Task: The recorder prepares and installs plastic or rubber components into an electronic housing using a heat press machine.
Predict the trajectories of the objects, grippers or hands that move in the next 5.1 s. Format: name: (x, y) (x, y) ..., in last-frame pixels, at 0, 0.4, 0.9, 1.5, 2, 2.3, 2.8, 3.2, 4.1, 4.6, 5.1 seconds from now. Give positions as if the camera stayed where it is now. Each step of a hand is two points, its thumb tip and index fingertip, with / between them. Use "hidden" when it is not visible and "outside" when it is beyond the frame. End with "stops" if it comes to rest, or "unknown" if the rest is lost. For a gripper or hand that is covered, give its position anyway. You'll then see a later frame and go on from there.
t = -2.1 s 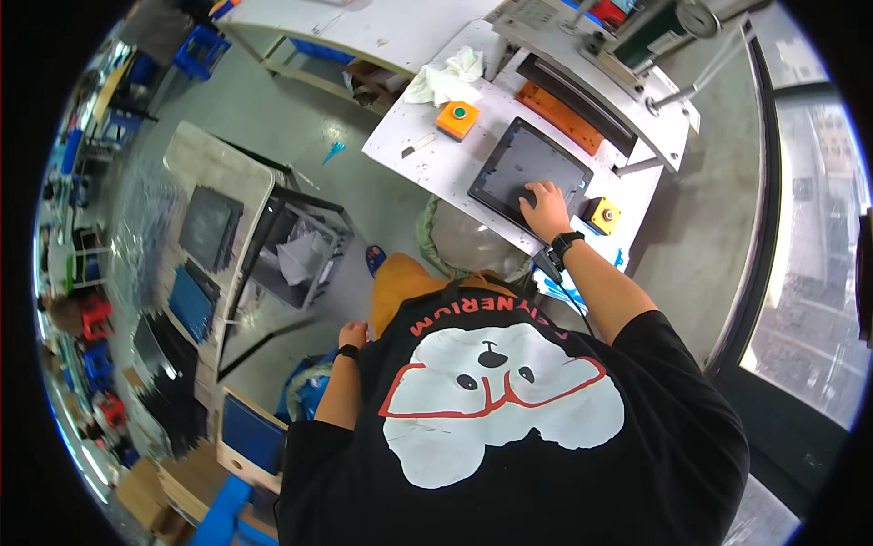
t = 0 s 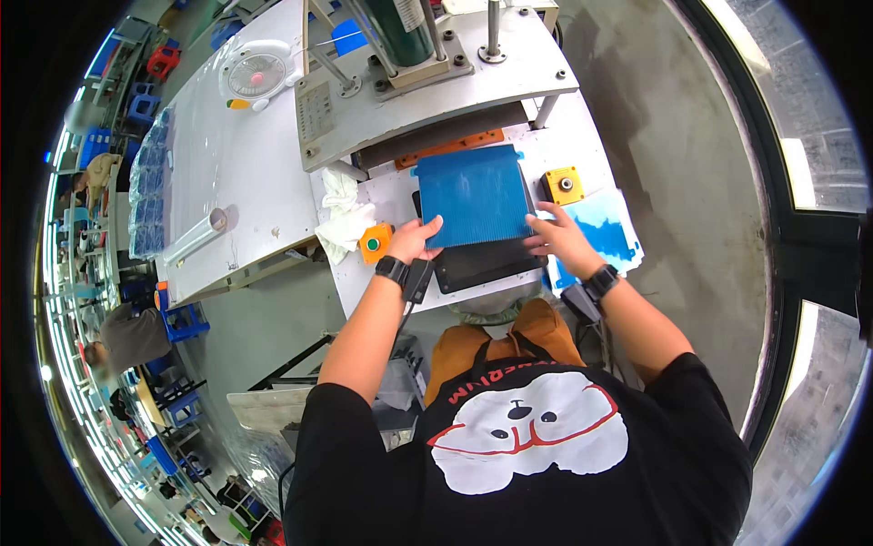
blue film-covered ribbed sheet: (472, 197) (458, 160) (460, 154) (472, 138) (483, 125) (423, 119) (427, 103) (429, 99) (431, 104) (452, 137) (452, 137)
left hand: (446, 214)/(447, 219) (418, 165)/(417, 164) (422, 166)/(408, 159) (449, 330)/(449, 325) (464, 431)/(465, 434) (503, 415)/(505, 416) (513, 414)/(516, 414) (519, 419)/(522, 419) (508, 413)/(511, 414) (430, 371)/(429, 369) (370, 248)/(364, 242)
right hand: (545, 214)/(552, 206) (497, 174)/(500, 164) (502, 146)/(504, 136) (476, 172)/(472, 148) (437, 151)/(438, 122) (425, 138)/(428, 110) (431, 122)/(438, 92) (428, 112)/(435, 83) (442, 125)/(447, 94) (552, 188)/(546, 173) (585, 184)/(592, 176)

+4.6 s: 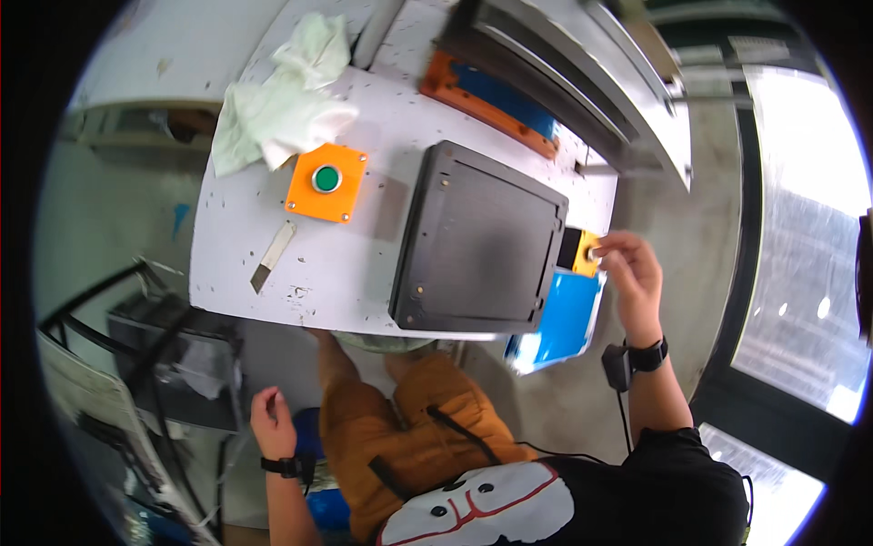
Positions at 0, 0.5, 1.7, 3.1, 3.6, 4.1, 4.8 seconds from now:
left hand: (279, 398)/(277, 393) (285, 181)/(272, 164) (285, 168)/(270, 165) (337, 506)/(339, 503) outside outside outside
right hand: (606, 257)/(605, 235) (593, 256)/(588, 247) (581, 245)/(580, 243) (356, 475)/(342, 462) (268, 538)/(263, 528) outside outside

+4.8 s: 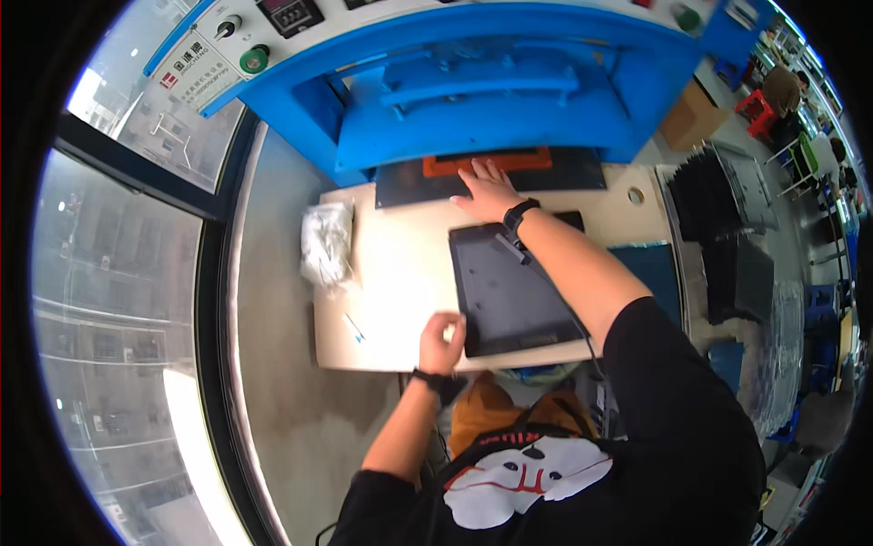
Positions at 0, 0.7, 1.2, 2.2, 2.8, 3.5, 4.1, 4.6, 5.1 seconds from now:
black plastic housing panel: hidden hidden (402, 196) (723, 312) (755, 281) stops
black plastic housing panel: (511, 289) (511, 289) (511, 289) (511, 289) (511, 289) (511, 289) (516, 282) (493, 178) (498, 172)
left hand: (461, 322)/(458, 322) (399, 349)/(397, 348) (378, 220)/(403, 217) (703, 314)/(701, 311) (721, 279)/(716, 276) (476, 316)/(471, 297) (466, 308)/(468, 299) (448, 170)/(442, 161) (456, 189)/(456, 167)
right hand: (457, 198)/(466, 168) (436, 151)/(443, 151) (407, 252)/(391, 231) (727, 380)/(737, 375) (749, 311)/(745, 312) (615, 303)/(614, 287) (570, 284)/(568, 279) (533, 157)/(534, 152) (528, 191)/(532, 165)

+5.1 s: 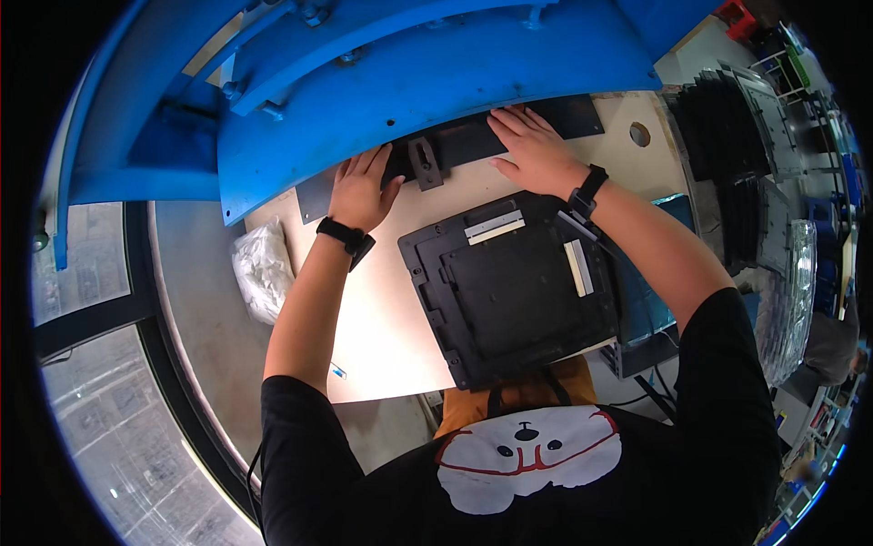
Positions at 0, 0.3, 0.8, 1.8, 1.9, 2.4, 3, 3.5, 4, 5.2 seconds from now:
black plastic housing panel: (447, 135) hidden hidden (406, 54) (407, 57) hidden hidden hidden hidden hidden
left hand: (394, 172)/(387, 143) (394, 171)/(383, 140) (387, 157)/(377, 122) (401, 85)/(383, 59) (402, 91)/(384, 64) (315, 279)/(304, 261) (76, 192)/(70, 187) (82, 176)/(77, 175) (70, 189)/(69, 183) (310, 330)/(303, 320)
right hand: (494, 153)/(493, 116) (490, 147)/(486, 105) (484, 133)/(478, 88) (623, 361)/(612, 342) (632, 358)/(626, 344) (751, 318)/(756, 289) unknown

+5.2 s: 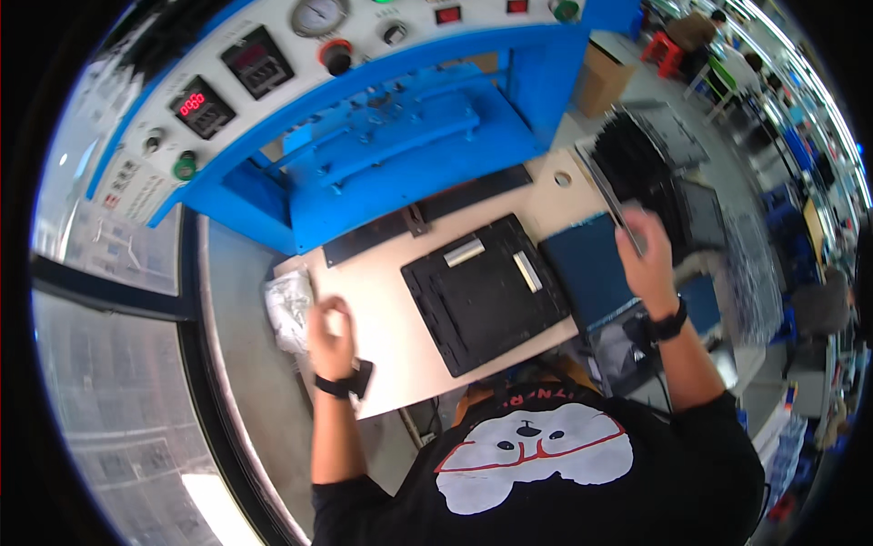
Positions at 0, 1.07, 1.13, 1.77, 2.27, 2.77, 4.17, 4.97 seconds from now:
blue film-covered ribbed sheet: hidden hidden hidden hidden hidden outside (689, 370) (664, 388)
left hand: (343, 309)/(339, 302) (548, 417)/(546, 408) (563, 428)/(561, 420) (617, 513)/(615, 511) (642, 452)/(640, 450) (629, 502)/(628, 499) (683, 398)/(695, 384) (650, 433)/(658, 418)
right hand: (622, 234)/(630, 218) (541, 532)/(535, 529) (544, 541)/(539, 537) outside outside outside (680, 408)/(680, 400) (671, 403)/(657, 412)

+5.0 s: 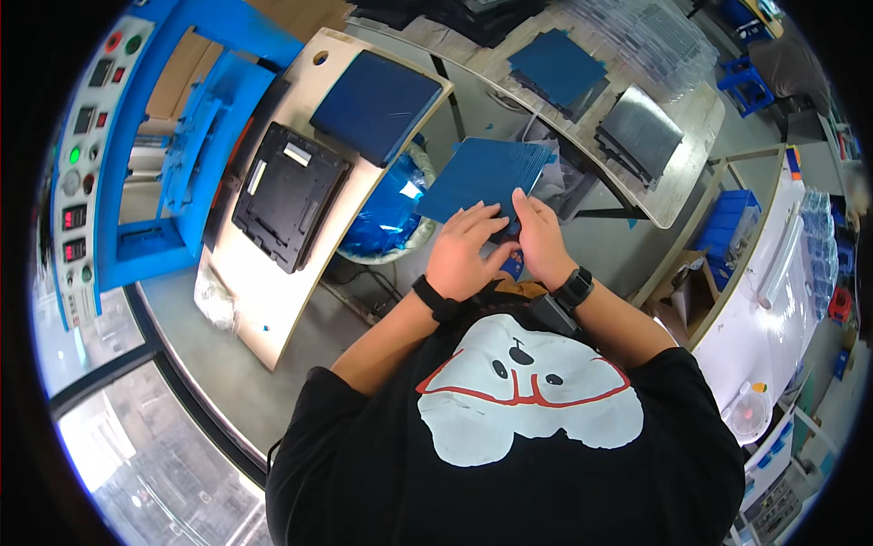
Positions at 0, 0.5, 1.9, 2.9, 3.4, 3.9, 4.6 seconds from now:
blue film-covered ribbed sheet: (487, 180) (450, 245) (401, 214) (386, 220) (379, 210) (370, 201) (376, 213)
left hand: (505, 246)/(501, 222) (419, 279)/(422, 267) (405, 268)/(405, 266) (420, 276)/(422, 260) (394, 241)/(395, 238) (410, 244)/(404, 240) (394, 240)/(394, 244)
right hand: (516, 194)/(504, 215) (507, 203)/(485, 218) (423, 264)/(427, 270) (432, 273)/(435, 282) (442, 273)/(450, 281) (442, 281)/(453, 284) (446, 271)/(432, 244)

